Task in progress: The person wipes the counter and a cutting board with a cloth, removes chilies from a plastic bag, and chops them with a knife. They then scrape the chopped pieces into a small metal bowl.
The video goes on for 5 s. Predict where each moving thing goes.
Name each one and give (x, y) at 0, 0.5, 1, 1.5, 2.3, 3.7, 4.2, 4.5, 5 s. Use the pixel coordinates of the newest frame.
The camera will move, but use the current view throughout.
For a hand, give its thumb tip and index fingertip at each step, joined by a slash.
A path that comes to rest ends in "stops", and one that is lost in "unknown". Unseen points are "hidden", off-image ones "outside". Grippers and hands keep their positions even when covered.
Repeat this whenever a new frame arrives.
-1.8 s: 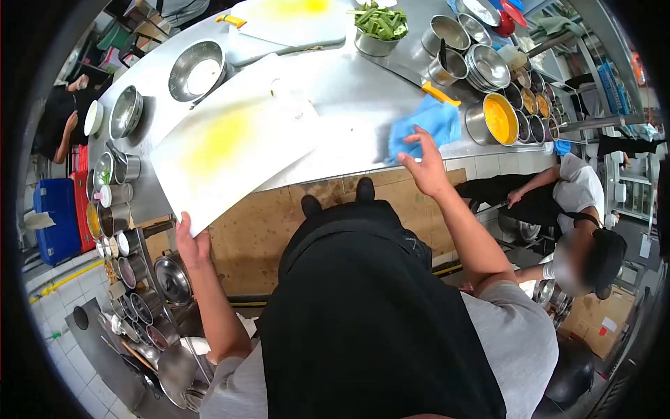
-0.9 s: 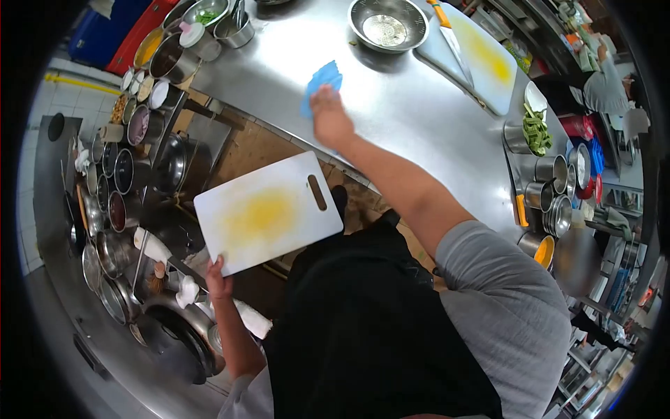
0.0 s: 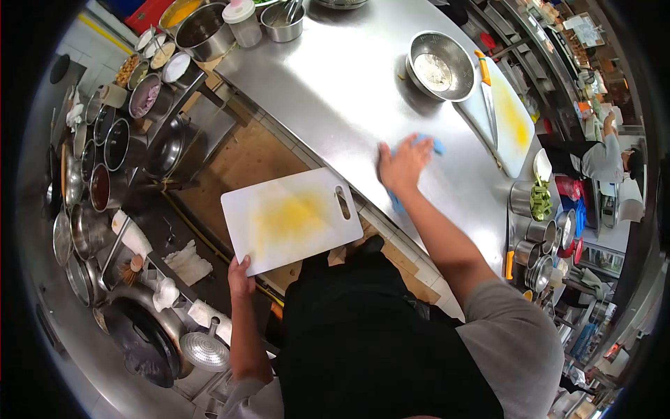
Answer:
white cutting board with yellow stain: (291, 220) (282, 228) (273, 235) (255, 229) (229, 231) (164, 216) (200, 200) (356, 171) (464, 231)
blue cloth: (419, 152) (345, 36) (335, 72) (245, 106) (425, 202) (439, 151) (387, 166) (491, 289) (494, 293)
left hand: (248, 256)/(248, 245) (243, 271)/(242, 261) (237, 280)/(235, 270) (232, 265)/(231, 257) (164, 288)/(162, 272) (103, 335)/(92, 302) (117, 302)/(107, 262) (251, 180)/(253, 152) (432, 206)/(428, 196)
right hand: (383, 146)/(418, 135) (333, 57)/(335, 38) (349, 53)/(354, 42) (262, 140)/(257, 107) (430, 202)/(432, 197) (410, 161)/(437, 150) (382, 209)/(376, 188) (475, 285)/(486, 282) (456, 283)/(471, 271)

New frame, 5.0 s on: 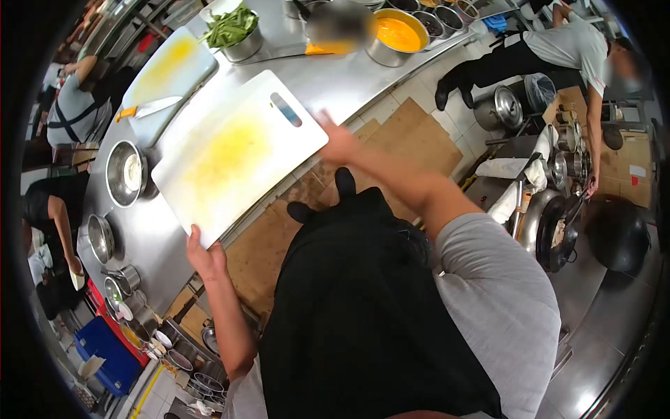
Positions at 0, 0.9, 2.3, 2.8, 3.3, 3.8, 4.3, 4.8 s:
white cutting board with yellow stain: (239, 153) (255, 137) (259, 142) (253, 139) (230, 188) (191, 218) (182, 221) (182, 221)
blue cloth: (348, 82) (350, 81) (269, 73) (249, 166) (410, 132) (337, 154) (294, 174) (278, 165)
left hand: (192, 225)/(192, 217) (242, 170)/(215, 175) (238, 212)/(244, 217) (242, 213)/(246, 213) (221, 262)/(223, 255) (218, 219)/(201, 214) (277, 175)/(272, 175) (280, 199)/(251, 192)
right hand: (316, 145)/(309, 119) (354, 90)/(349, 68) (265, 95)/(262, 84) (267, 158)/(255, 156) (428, 125)/(412, 115) (347, 162)/(321, 133) (309, 145)/(311, 133) (307, 121)/(310, 117)

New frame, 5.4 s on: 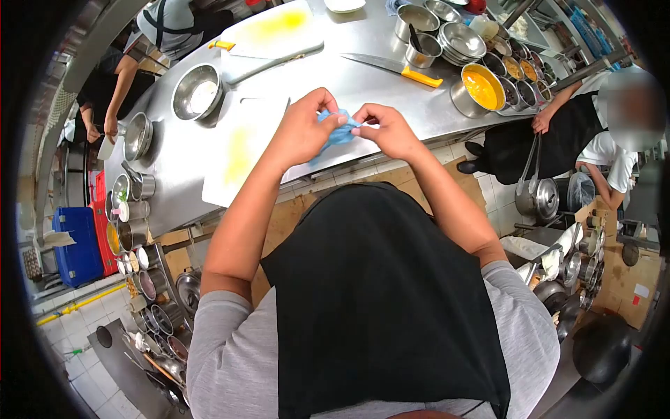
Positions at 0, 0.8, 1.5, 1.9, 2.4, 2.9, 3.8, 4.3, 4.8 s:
white cutting board with yellow stain: (244, 150) (244, 150) (244, 150) (247, 149) (279, 130) (362, 120) (361, 124) stops
blue cloth: (337, 130) (334, 74) (350, 119) (352, 122) (365, 127) hidden hidden hidden hidden
left hand: (341, 119)/(331, 111) (300, 83)/(301, 76) (341, 136)/(328, 118) (234, 208)/(241, 209) (256, 207)/(254, 194) (301, 156)/(300, 149) unknown
right hand: (353, 131)/(357, 124) (382, 73)/(378, 69) (361, 137)/(362, 105) (338, 143)/(331, 113) (398, 113)/(394, 105) (422, 121)/(420, 109) (437, 146)/(437, 144) (452, 175)/(455, 162) (423, 90)/(423, 82)

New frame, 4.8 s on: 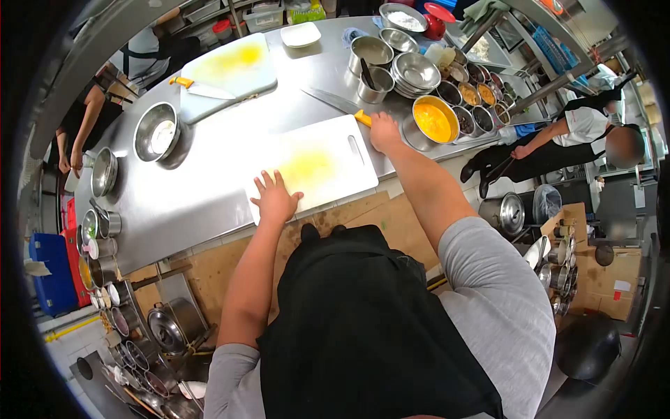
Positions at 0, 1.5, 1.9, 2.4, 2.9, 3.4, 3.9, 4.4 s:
large yellow-handled knife: (345, 107) (318, 150) (319, 148) (317, 156) stops
clear plastic bag of red chilies: hidden hidden (307, 52) (307, 52) (312, 113) (298, 117) (285, 121) (281, 113)
right hand: (374, 127)/(375, 118) (331, 168)/(324, 167) (331, 169)/(327, 168) (330, 174)/(326, 172) (337, 173)/(338, 159) (542, 167)/(555, 157) (471, 224)/(457, 216) (359, 151)/(353, 133)

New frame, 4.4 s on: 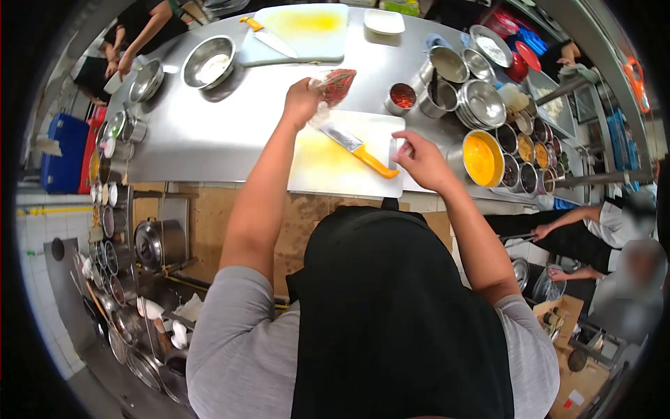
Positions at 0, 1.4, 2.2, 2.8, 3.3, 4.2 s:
clear plastic bag of red chilies: (333, 90) (334, 166) (326, 163) (337, 156) (330, 163) (348, 162)
left hand: (323, 87)/(323, 90) (319, 167)/(326, 160) (323, 153)/(331, 148) (315, 157)/(307, 157) (323, 147)/(321, 150) (329, 170)/(327, 165)
right hand: (394, 158)/(396, 138) (344, 148)/(345, 147) (362, 170)/(366, 158) (363, 118)/(358, 112) (369, 129)/(375, 122) (364, 161)/(364, 152)

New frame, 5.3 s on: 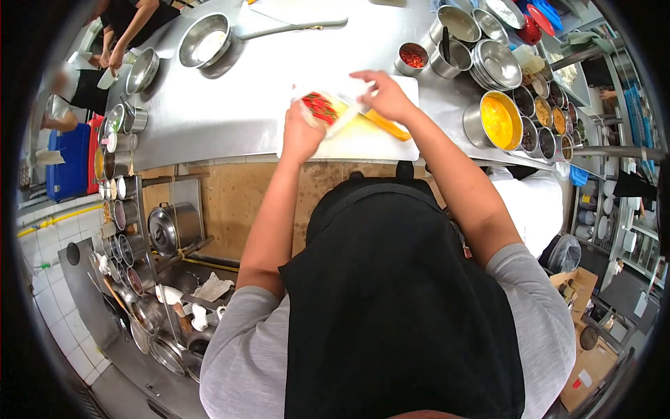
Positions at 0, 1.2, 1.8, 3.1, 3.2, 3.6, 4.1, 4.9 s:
large yellow-handled knife: (368, 113) (359, 111) (367, 119) (395, 141) (390, 139) (387, 140) (394, 145) (338, 138)
clear plastic bag of red chilies: (325, 111) (267, 111) (261, 108) (255, 111) stops
single red chili: hidden hidden hidden (349, 106) (350, 106) (349, 105) (309, 104) (310, 99)
left hand: (319, 121)/(311, 100) (264, 105)/(266, 96) (254, 95)/(254, 94) (343, 109)/(347, 106) (342, 109)/(348, 105) (342, 111)/(348, 105) (303, 107)/(307, 103) (303, 107)/(308, 102)
right hand: (366, 101)/(352, 81) (379, 114)/(381, 95) (384, 156)/(386, 137) (400, 166)/(406, 162) (399, 165)/(405, 161) (397, 165)/(404, 160) (401, 170)/(408, 162) (373, 163)/(374, 152)

